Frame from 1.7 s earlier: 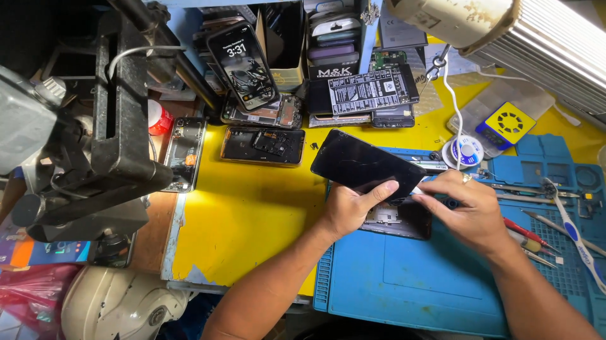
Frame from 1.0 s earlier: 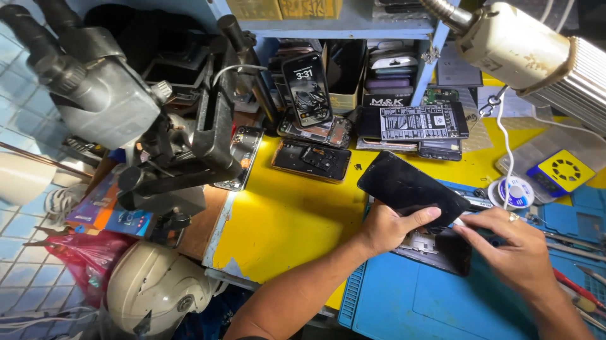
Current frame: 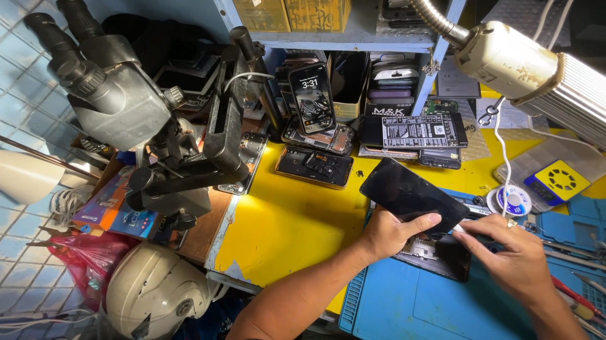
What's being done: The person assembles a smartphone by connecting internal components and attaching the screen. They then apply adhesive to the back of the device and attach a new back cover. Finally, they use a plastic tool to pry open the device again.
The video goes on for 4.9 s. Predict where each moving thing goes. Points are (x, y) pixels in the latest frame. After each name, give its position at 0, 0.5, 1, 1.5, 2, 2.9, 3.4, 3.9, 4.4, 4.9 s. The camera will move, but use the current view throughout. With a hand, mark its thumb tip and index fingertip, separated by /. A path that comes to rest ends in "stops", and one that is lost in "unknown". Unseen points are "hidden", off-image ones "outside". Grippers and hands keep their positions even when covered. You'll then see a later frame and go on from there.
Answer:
white charging cable: (508, 164) (507, 166) (507, 165) (513, 171) (511, 170) (510, 172) (510, 172) (510, 171) (509, 173) (502, 175)
left hand: (436, 218)/(437, 204) (435, 219)/(440, 207) (437, 219)/(440, 209) (440, 223)/(437, 213) (440, 223)/(437, 214) (437, 221)/(436, 208) (438, 221)/(437, 210) (437, 223)/(440, 214) (439, 218)/(438, 210) (426, 214)/(424, 188)

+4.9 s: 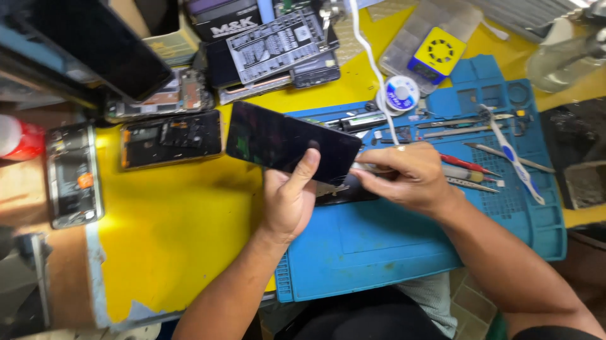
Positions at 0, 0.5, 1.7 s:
black smartphone with cracked screen: (294, 144) (259, 137) (333, 194)
white charging cable: (379, 76) (385, 75) (437, 93)
left hand: (317, 153)/(305, 123) (277, 140)/(271, 119) (327, 215)/(352, 143)
right hand: (355, 165)/(356, 161) (363, 155)/(360, 144) (345, 182)/(341, 180)

